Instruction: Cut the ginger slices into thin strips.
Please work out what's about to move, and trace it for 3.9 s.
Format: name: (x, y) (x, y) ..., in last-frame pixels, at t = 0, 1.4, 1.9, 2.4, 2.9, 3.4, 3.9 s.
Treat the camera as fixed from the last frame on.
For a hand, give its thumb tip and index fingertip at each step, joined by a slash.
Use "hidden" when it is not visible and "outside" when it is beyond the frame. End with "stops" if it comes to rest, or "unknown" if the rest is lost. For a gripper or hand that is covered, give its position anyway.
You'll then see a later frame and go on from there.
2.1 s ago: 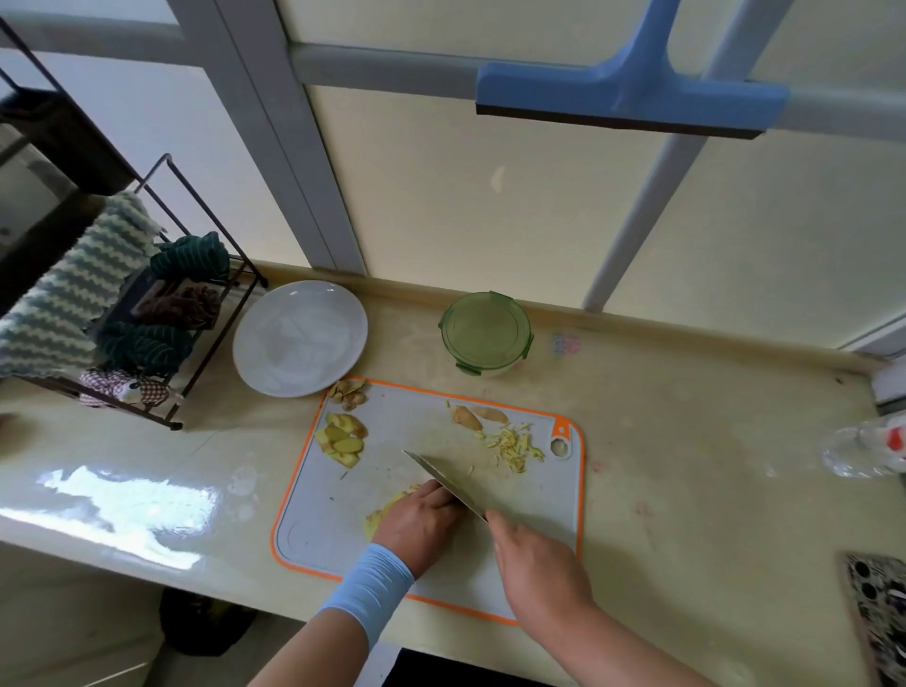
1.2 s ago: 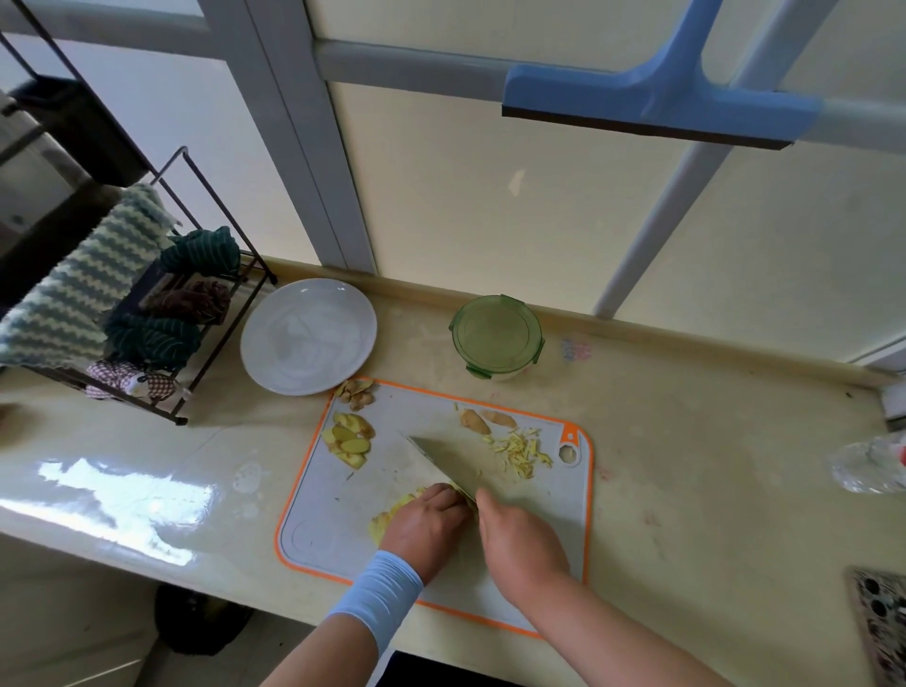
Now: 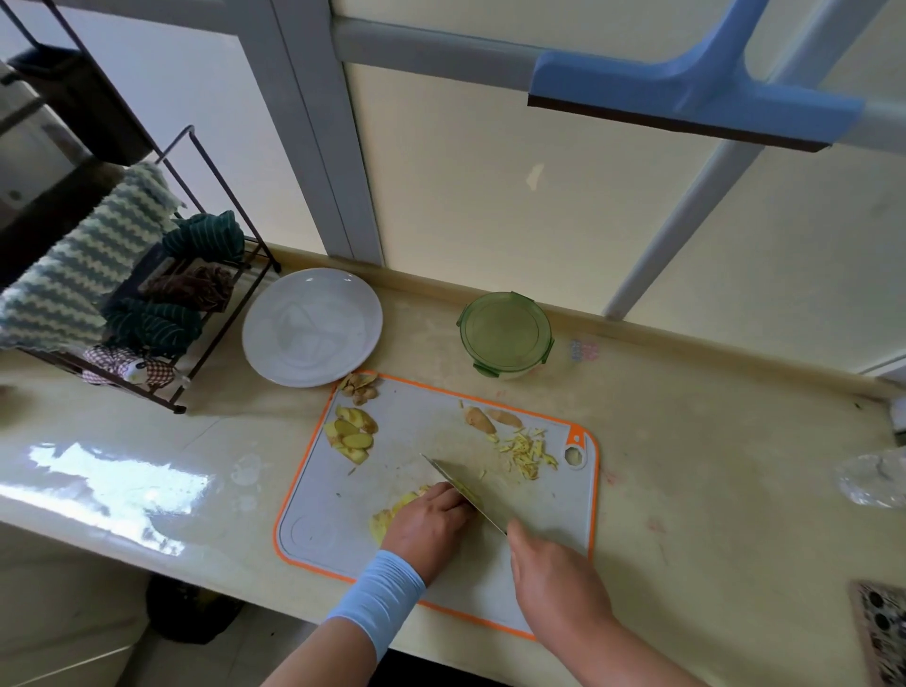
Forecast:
steel kitchen knife: (470, 494) (461, 485) (479, 500) (464, 487) (442, 469) (458, 482) (476, 502)
left hand: (460, 543)/(480, 519) (461, 520)/(478, 514) (462, 518)/(475, 514) (461, 526)/(475, 515) (464, 512)/(473, 514) stops
right hand: (517, 544)/(505, 515) (509, 534)/(497, 509) (520, 546)/(509, 521) (508, 531)/(500, 513) (487, 511)/(479, 501) (501, 529)/(494, 514) (515, 570)/(516, 545)

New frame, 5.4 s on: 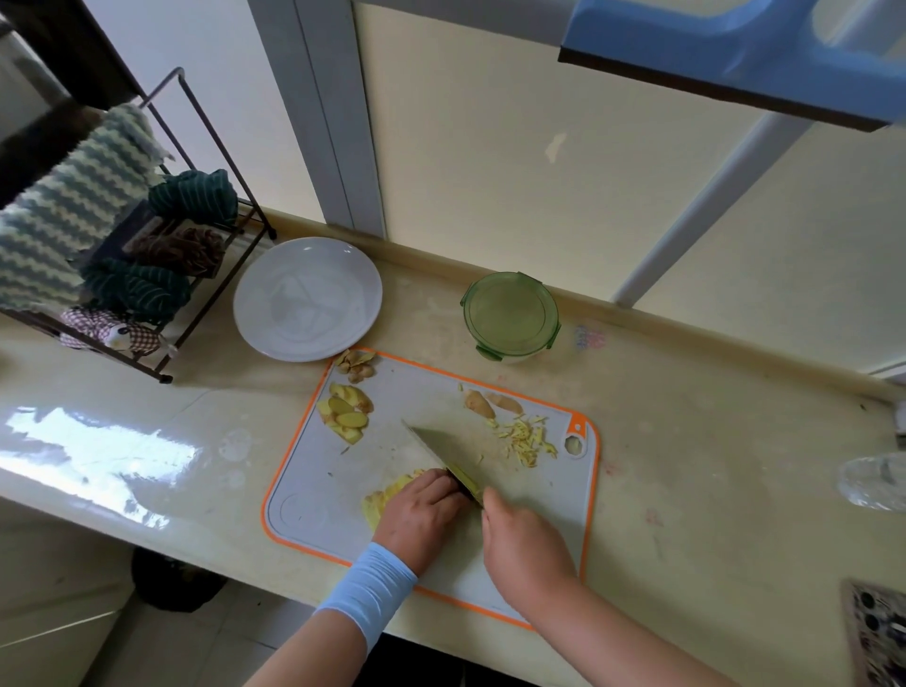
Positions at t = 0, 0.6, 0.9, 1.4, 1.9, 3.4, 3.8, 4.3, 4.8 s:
steel kitchen knife: (449, 462) (456, 471) (435, 452) (435, 450) (465, 482) (437, 452) (461, 480) (424, 445) (467, 488)
right hand: (489, 510)/(486, 492) (496, 518)/(491, 503) (478, 496)/(475, 489) (477, 500)/(475, 491) (499, 540)/(504, 537) (482, 503)/(479, 495) (498, 523)/(504, 530) (470, 491)/(468, 486) (511, 539)/(505, 529)

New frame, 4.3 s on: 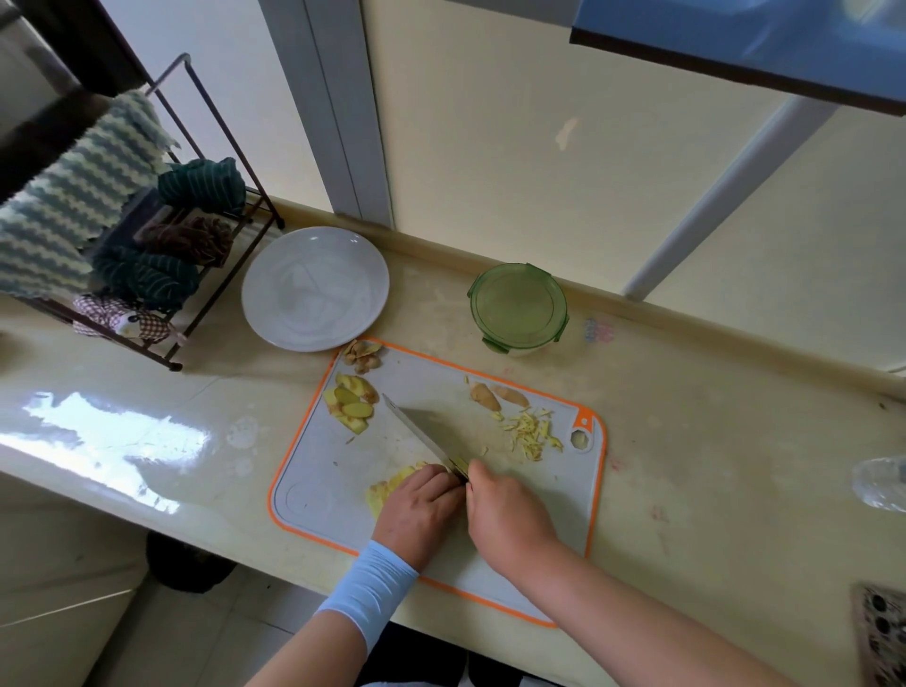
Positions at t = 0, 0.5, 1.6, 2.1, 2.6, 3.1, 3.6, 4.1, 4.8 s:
steel kitchen knife: (429, 436) (471, 480) (436, 445) (426, 439) (459, 470) (461, 471) (437, 447) (442, 452) (445, 455)
right hand: (473, 484)/(472, 478) (514, 532)/(508, 522) (480, 490)/(480, 490) (473, 483)/(470, 479) (500, 517)/(500, 515) (503, 519)/(508, 526) (484, 494)/(483, 494) (485, 502)/(483, 498) (490, 511)/(484, 497)

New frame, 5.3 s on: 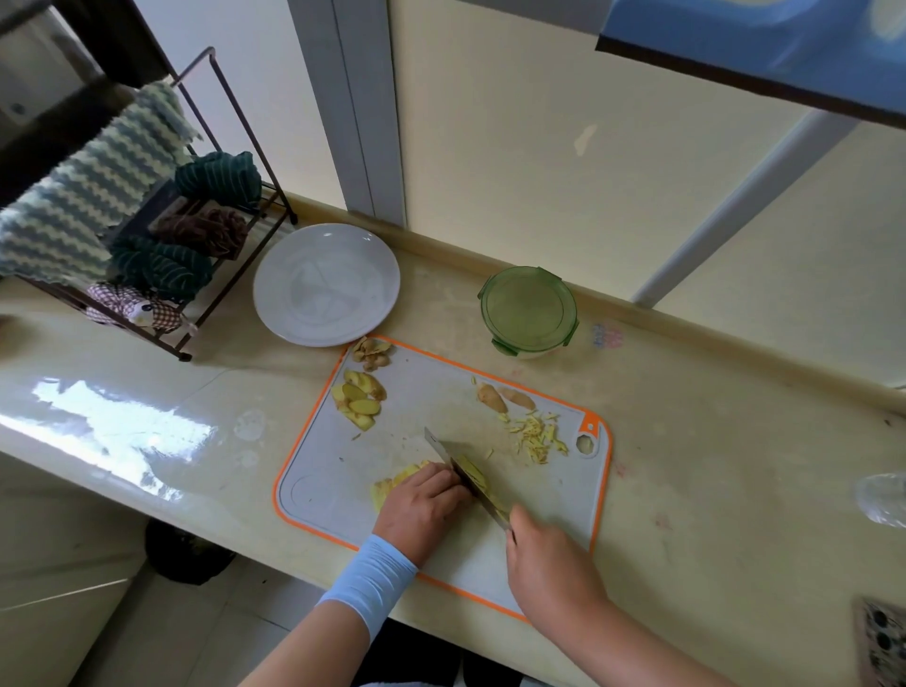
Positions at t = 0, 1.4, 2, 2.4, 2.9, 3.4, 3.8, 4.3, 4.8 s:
steel kitchen knife: (469, 477) (432, 440) (455, 471) (443, 456) (426, 442) (438, 451) (454, 470) (425, 444) (437, 451)
right hand: (507, 525)/(509, 528) (476, 492)/(474, 489) (505, 523)/(495, 509) (492, 507)/(487, 501) (471, 488)/(465, 483) (483, 504)/(478, 492) (496, 519)/(495, 516) (473, 490)/(468, 487) (481, 505)/(477, 497)

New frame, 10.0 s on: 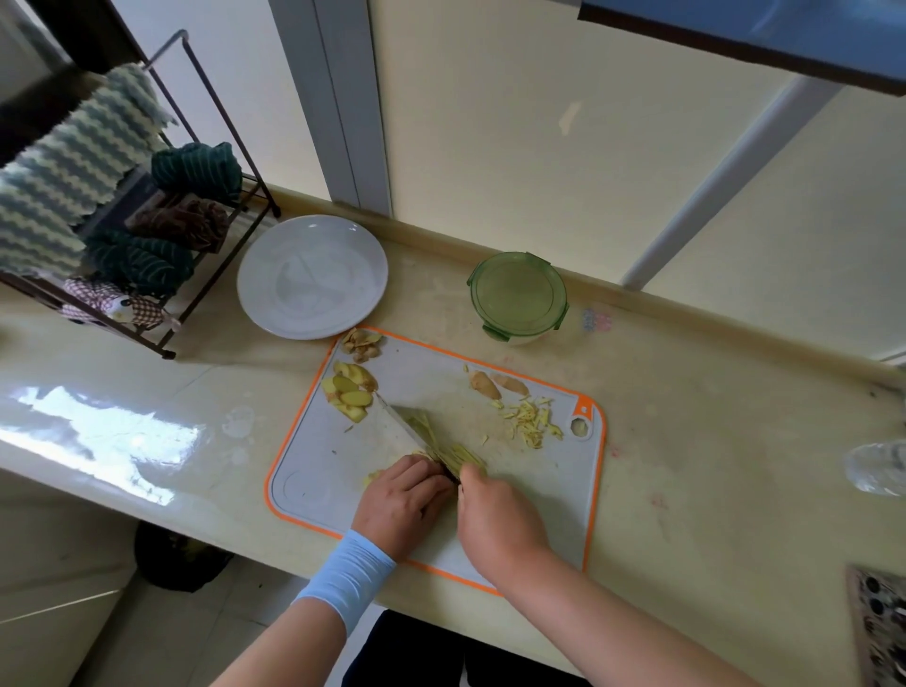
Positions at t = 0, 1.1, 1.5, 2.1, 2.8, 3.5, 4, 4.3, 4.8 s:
steel kitchen knife: (420, 436) (430, 444) (449, 470) (449, 471) (422, 438) (415, 436) (421, 440) (417, 440) (413, 436)
right hand: (470, 490)/(466, 486) (478, 497)/(473, 486) (488, 517)/(487, 517) (487, 519)/(489, 522) (467, 490)/(465, 488) (461, 488)/(455, 483) (466, 498)/(460, 489) (466, 491)/(460, 477) (458, 485)/(452, 481)

